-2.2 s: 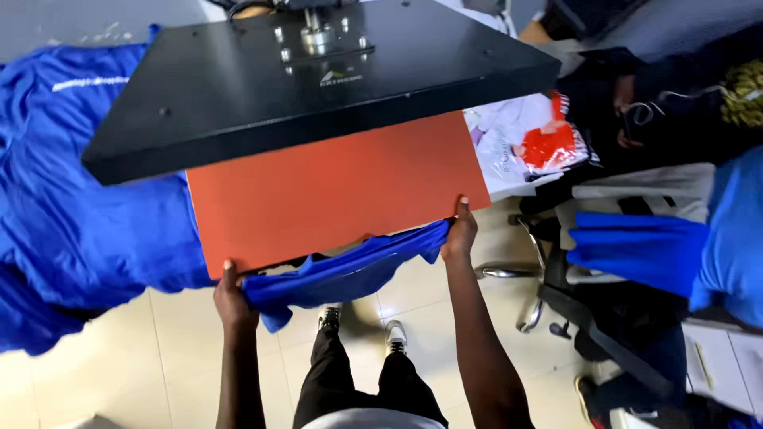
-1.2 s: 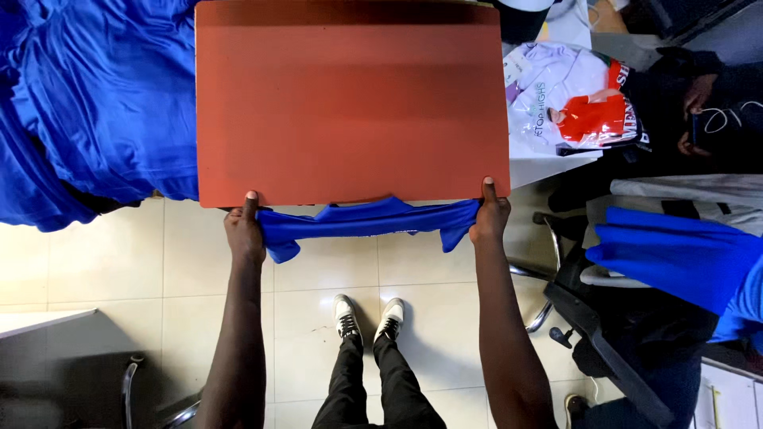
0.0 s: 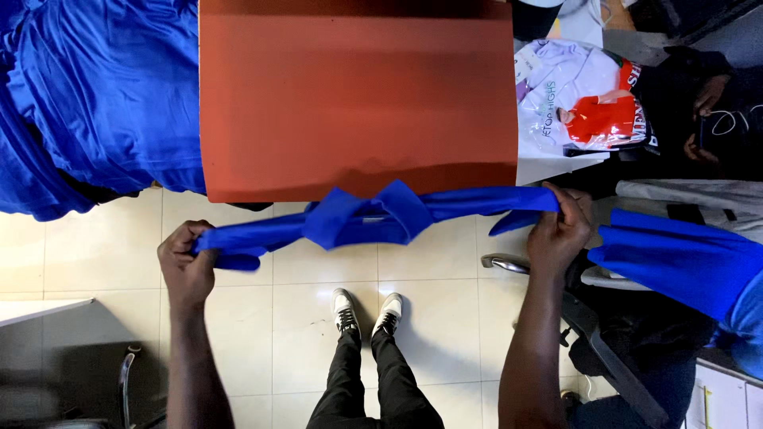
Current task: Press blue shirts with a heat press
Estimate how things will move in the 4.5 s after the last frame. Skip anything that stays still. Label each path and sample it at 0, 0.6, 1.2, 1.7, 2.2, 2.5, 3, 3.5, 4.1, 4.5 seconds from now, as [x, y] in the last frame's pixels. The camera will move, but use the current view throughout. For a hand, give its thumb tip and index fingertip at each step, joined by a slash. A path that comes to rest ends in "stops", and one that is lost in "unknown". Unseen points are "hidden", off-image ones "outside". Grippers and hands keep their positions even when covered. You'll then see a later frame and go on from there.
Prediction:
blue polo shirt with white slogan: [372, 218] [362, 204] [355, 137] [354, 135] [356, 120] [352, 98] stops
red heat press lower platen: [358, 98] [358, 98] [358, 98] [358, 98] [353, 35] [352, 19] [353, 23] [351, 17] stops
left hand: [216, 240]/[218, 238] [183, 215]/[198, 210] [221, 108]/[194, 105] [212, 139]/[172, 134] [212, 140]/[215, 152] [208, 119]/[211, 132] [247, 153]/[236, 152] [269, 171]/[248, 131] [251, 148]/[245, 132] [263, 144]/[246, 135]
right hand: [553, 195]/[545, 186] [532, 191]/[531, 181] [478, 136]/[491, 114] [491, 174]/[502, 170] [496, 145]/[515, 138] [487, 128]/[509, 114] [474, 154]/[492, 143] [449, 143]/[479, 120] [450, 149]/[468, 123] [456, 143]/[469, 119]

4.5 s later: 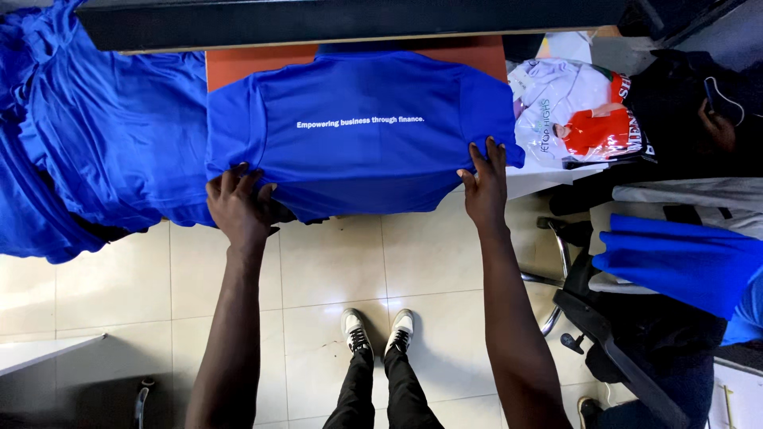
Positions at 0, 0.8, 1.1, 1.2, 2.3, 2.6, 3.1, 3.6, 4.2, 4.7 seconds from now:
blue polo shirt with white slogan: [362, 135] [361, 136] [361, 137] [362, 137] [364, 138] [365, 140] [372, 196] stops
black heat press lid with lever handle: [355, 21] [355, 21] [355, 21] [355, 21] [355, 21] [355, 21] [355, 21] outside outside [350, 57]
left hand: [275, 182]/[258, 174] [276, 181]/[259, 174] [276, 184]/[250, 170] [276, 186]/[248, 171] [275, 186]/[253, 168] [275, 188]/[252, 165] [373, 217]/[373, 185] unknown
right hand: [461, 168]/[473, 144] [460, 165]/[474, 142] [458, 168]/[474, 142] [460, 166]/[475, 141] [448, 169]/[475, 144] [449, 168]/[475, 142] [474, 166]/[463, 129] unknown

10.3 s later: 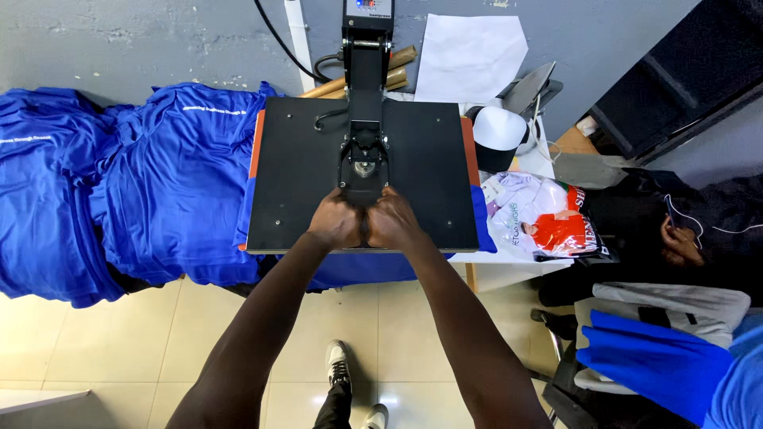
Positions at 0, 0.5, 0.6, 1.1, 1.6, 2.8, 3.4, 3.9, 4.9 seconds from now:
blue polo shirt with white slogan: [364, 269] [364, 269] [364, 269] [364, 269] [364, 269] [364, 269] [364, 269] [367, 224] [352, 254]
black heat press lid with lever handle: [364, 173] [363, 172] [363, 172] [365, 179] [368, 178] [363, 136] [371, 132] stops
left hand: [362, 214]/[356, 223] [368, 224]/[365, 203] [371, 231]/[369, 184] [364, 136]/[360, 175] [362, 155]/[359, 163] outside [368, 64]/[370, 45] [292, 246]/[257, 249] [283, 250]/[283, 256]
right hand: [369, 229]/[378, 229] [363, 232]/[369, 221] [360, 234]/[364, 209] [371, 136]/[374, 179] [374, 141]/[381, 162] outside [380, 63]/[384, 29] [439, 257]/[446, 261] [418, 246]/[420, 247]

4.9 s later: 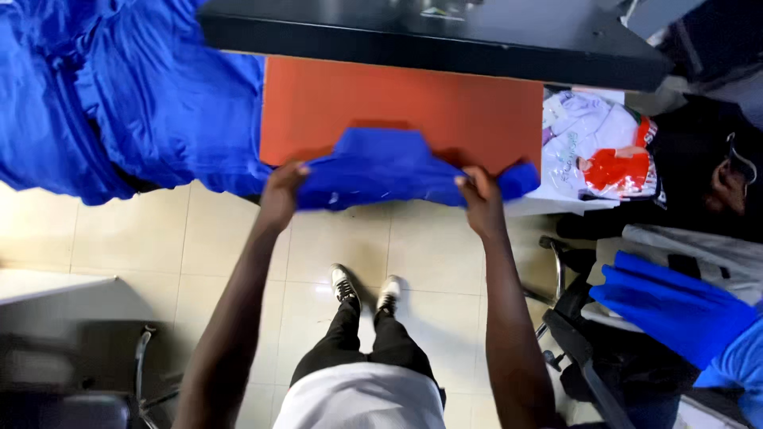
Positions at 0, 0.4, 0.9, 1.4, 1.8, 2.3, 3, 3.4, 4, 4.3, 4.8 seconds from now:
blue polo shirt with white slogan: [381, 179] [268, 244] [92, 268] outside outside outside [43, 95] [12, 83] stops
blue polo shirt with white slogan: [173, 101] [173, 101] [173, 101] [173, 101] [173, 101] [173, 101] [173, 101] [164, 42] [170, 100] [150, 117] [114, 105]
left hand: [305, 170]/[305, 175] [141, 264]/[147, 260] outside outside outside outside outside [99, 125]/[105, 128] [150, 136]/[157, 135] [136, 147]/[138, 149] [119, 110]/[116, 103]
right hand: [458, 177]/[459, 177] [348, 199]/[344, 195] [103, 192]/[96, 190] [17, 170]/[2, 168] outside outside [18, 55]/[27, 25] [148, 123]/[158, 117] [126, 228]/[133, 232] [191, 153]/[190, 144] [183, 117]/[185, 112]

